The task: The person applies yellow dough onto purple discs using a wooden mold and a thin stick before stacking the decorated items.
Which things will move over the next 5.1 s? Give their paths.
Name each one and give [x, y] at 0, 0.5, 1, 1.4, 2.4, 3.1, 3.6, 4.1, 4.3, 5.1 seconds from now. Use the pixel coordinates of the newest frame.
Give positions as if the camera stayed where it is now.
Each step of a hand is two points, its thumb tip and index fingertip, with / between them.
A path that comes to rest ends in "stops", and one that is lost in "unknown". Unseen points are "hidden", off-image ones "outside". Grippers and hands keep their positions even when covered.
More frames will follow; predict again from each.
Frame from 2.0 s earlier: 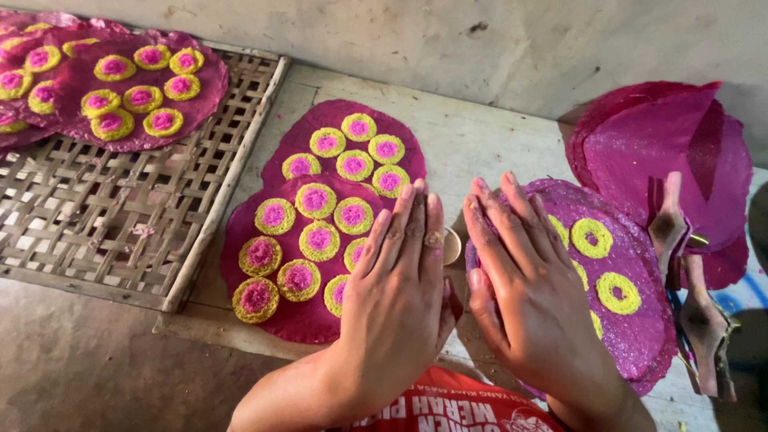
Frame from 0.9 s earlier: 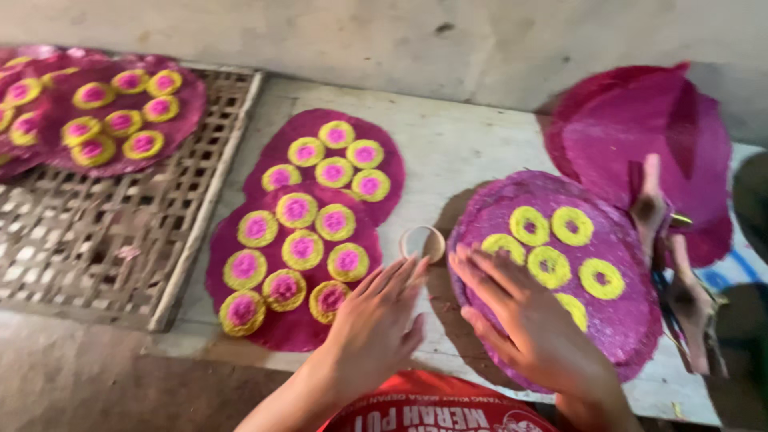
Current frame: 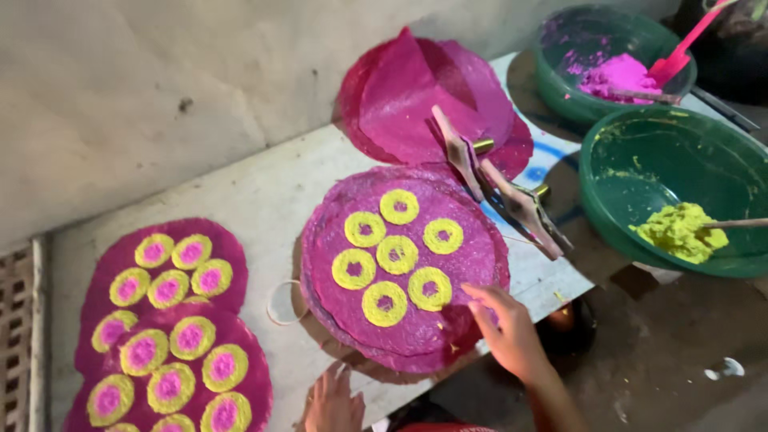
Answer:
wooden press mold with pink dough: [460, 152] [460, 152] [460, 152] [453, 147] [686, 258] [747, 159] [588, 179] [573, 196] [587, 175] [562, 150]
thin wooden stick for pink dough: [644, 96] [644, 96] [644, 96] [644, 96] [644, 96] [644, 96] [617, 78] [645, 85] [650, 87] [700, 66]
left hand: [361, 393]/[347, 356] [370, 385]/[351, 354] [386, 368]/[373, 354] [463, 314]/[458, 291] [587, 272]/[580, 252] [697, 212]/[707, 204] [611, 190]/[593, 179] [595, 196]/[582, 196] [608, 188]/[600, 183] [585, 143]/[552, 123]
right hand: [471, 299]/[464, 282] [481, 208]/[484, 189] [499, 197]/[510, 166] [453, 172]/[468, 146] [757, 254]/[739, 232] outside [623, 67]/[620, 70] [656, 79]/[647, 82] [658, 87]/[654, 89] [750, 59]/[710, 65]

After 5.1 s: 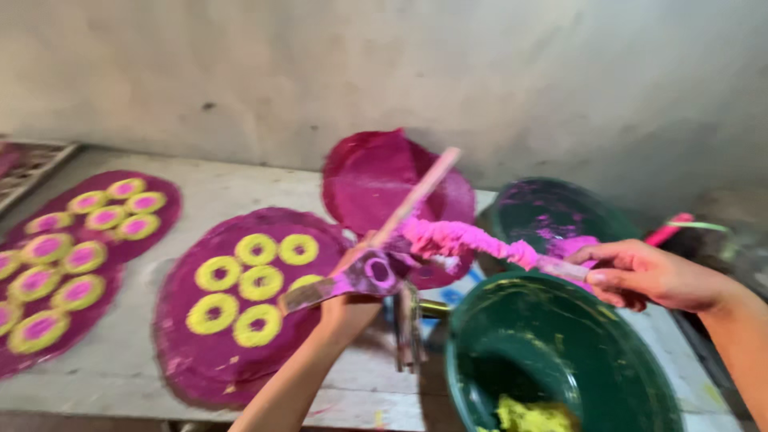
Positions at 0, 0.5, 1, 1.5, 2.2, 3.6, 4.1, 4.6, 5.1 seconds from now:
wooden press mold with pink dough: [376, 266] [267, 311] [185, 271] [193, 260] [216, 279] [182, 281] [194, 257] [274, 221] [270, 258]
thin wooden stick for pink dough: [546, 263] [308, 307] [261, 320] [246, 311] [270, 280] [289, 302] [285, 304] [398, 292] [631, 290]
left hand: [396, 270]/[384, 242] [274, 321]/[272, 301] [206, 278]/[200, 263] [210, 258]/[186, 225] [225, 284]/[208, 249] [194, 287]/[193, 273] [214, 269]/[189, 232] [281, 246]/[275, 220] [290, 287]/[292, 275]
right hand: [583, 276]/[560, 268] [332, 324]/[303, 308] [289, 338]/[283, 343] [265, 327]/[259, 303] [263, 291]/[270, 282] [267, 316]/[255, 295] [286, 317]/[288, 298] [411, 308]/[407, 294] [571, 273]/[584, 255]

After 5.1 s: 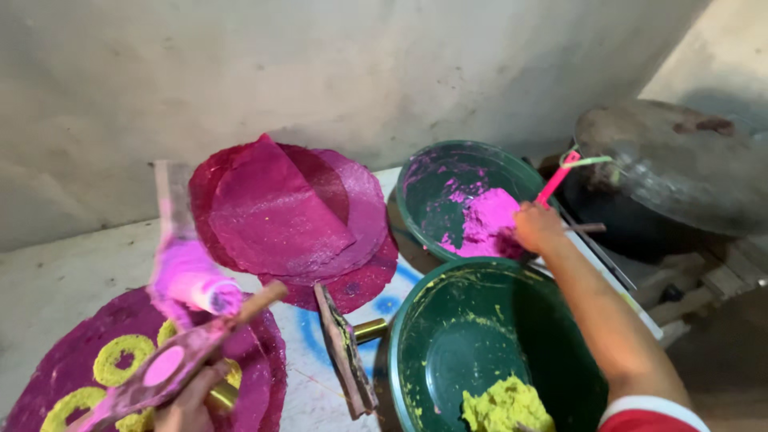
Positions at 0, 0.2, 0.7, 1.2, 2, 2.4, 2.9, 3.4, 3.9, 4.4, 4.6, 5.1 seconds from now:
wooden press mold with pink dough: [178, 342] [284, 321] outside outside [122, 384] [136, 387] [102, 389] [62, 411] [47, 372] [75, 352] [58, 355] [139, 331]
left hand: [218, 364]/[215, 349] [290, 377]/[303, 350] outside outside outside outside outside outside outside outside outside outside/[16, 315]
right hand: [501, 229]/[507, 208] [401, 235]/[381, 190] [240, 421]/[183, 351] outside [209, 350]/[234, 378] [214, 359]/[228, 384] [196, 355]/[218, 372] [145, 378]/[180, 403] [146, 328]/[170, 354] [143, 330]/[180, 358] [134, 331]/[171, 350] [194, 315]/[223, 323]

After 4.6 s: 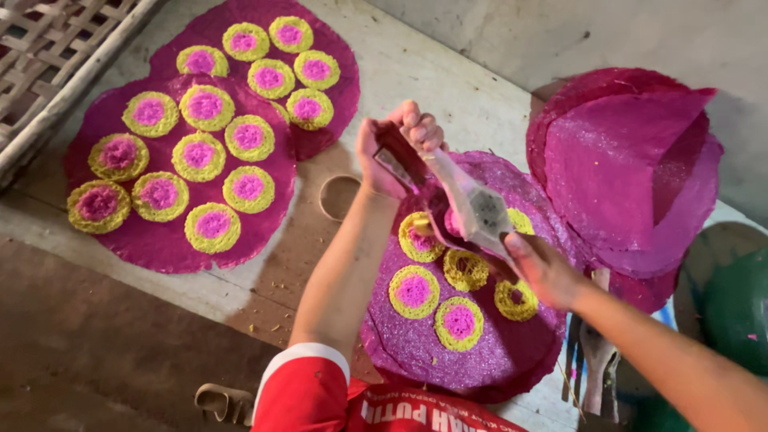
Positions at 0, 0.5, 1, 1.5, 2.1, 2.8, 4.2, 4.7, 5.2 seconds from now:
wooden press mold with pink dough: [472, 216] [535, 250] [528, 259] [582, 297] [595, 266] [567, 233] [637, 260] [576, 347] [585, 301]
purple disc with seven dough rings: [464, 274] [464, 274] [464, 274] [464, 274] [464, 274] [464, 274] [464, 274] [464, 274] [465, 292]
left hand: [369, 118]/[410, 127] [441, 148]/[476, 153] [455, 153]/[486, 168] [500, 193]/[530, 204] [519, 155]/[560, 161] [499, 137]/[519, 155] [394, 187]/[404, 181] [375, 274]/[369, 248] [375, 280]/[368, 267]
right hand: [518, 237]/[495, 255] [580, 274]/[548, 270] [566, 283]/[539, 280] [624, 323]/[590, 355] [635, 287]/[585, 308] [598, 249]/[579, 278] [633, 334]/[599, 319] [547, 379]/[584, 386] [578, 331]/[606, 324]

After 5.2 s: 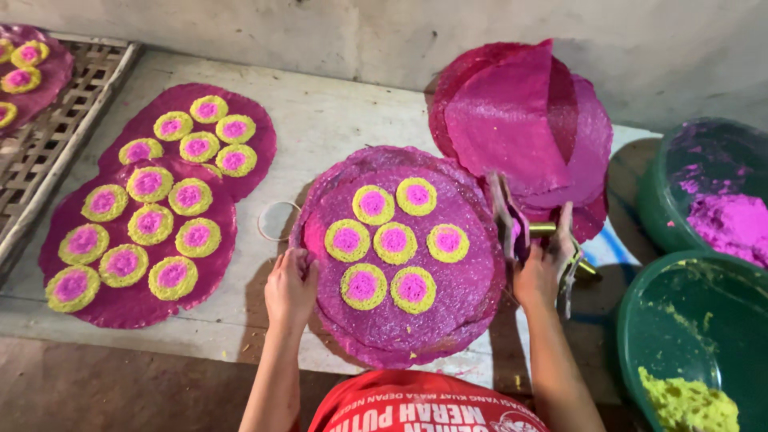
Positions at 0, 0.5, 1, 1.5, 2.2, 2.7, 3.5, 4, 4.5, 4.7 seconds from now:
wooden press mold with yellow dough: [565, 258] [565, 258] [565, 258] [565, 258] [555, 238] [525, 216] [474, 407] [486, 352] [637, 388] [694, 408]
purple disc with seven dough rings: [396, 250] [390, 245] [338, 166] [294, 139] [282, 118] stops
small white plastic ring: [280, 221] [280, 221] [280, 221] [280, 221] [279, 212] [378, 259] [399, 262] stops
left hand: [312, 264]/[303, 255] [313, 235]/[307, 231] [218, 113]/[215, 110] [207, 85]/[200, 79] [272, 239]/[273, 228] [389, 288]/[382, 250] [412, 370]/[446, 363] [407, 348]/[435, 356] [524, 389]/[535, 379] [557, 398]/[565, 388]
right hand: [514, 254]/[533, 239] [464, 213]/[471, 210] [396, 99]/[402, 94] [357, 95]/[358, 85] [544, 265]/[574, 268] [526, 279]/[519, 265] outside [614, 376]/[613, 351] outside outside

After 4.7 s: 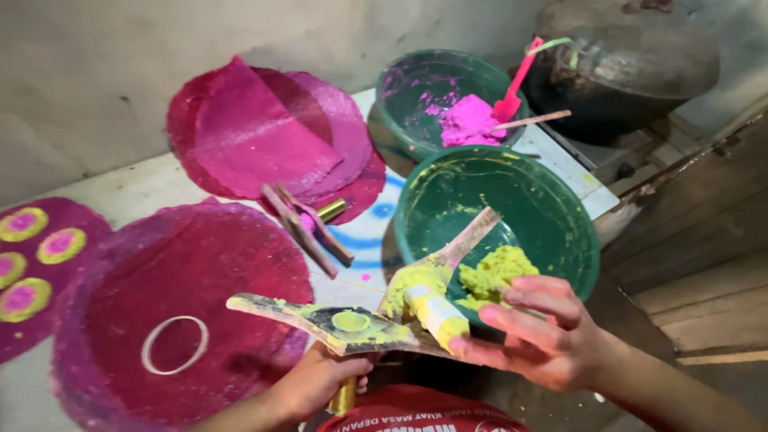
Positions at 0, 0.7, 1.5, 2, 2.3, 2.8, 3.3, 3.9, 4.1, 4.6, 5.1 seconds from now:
wooden press mold with yellow dough: [378, 318] [453, 275] [427, 267] [404, 233] [415, 235] [438, 229] [440, 218] [409, 223] [421, 211] [435, 215] [443, 208]
thin wooden stick for yellow dough: [517, 307] [517, 307] [517, 307] [510, 303] [539, 257] [547, 291] [577, 234] [505, 217] [477, 186] [482, 212] [482, 213]
left hand: [368, 363]/[376, 347] [429, 332]/[431, 320] [426, 311]/[427, 302] [417, 264]/[411, 239] [430, 251]/[411, 223] [450, 244]/[427, 212] [433, 218]/[422, 199] [420, 237]/[418, 211] [426, 239]/[423, 213] [443, 228]/[436, 199] [453, 206]/[445, 185]
right hand: [492, 316]/[458, 343] [539, 282]/[536, 276] [608, 222]/[597, 224] [503, 299]/[500, 299] [556, 256]/[543, 254] [572, 294]/[536, 293] [607, 234]/[580, 236] [567, 231]/[524, 209] [534, 205]/[512, 190] [507, 230]/[499, 220] [518, 234]/[501, 222]

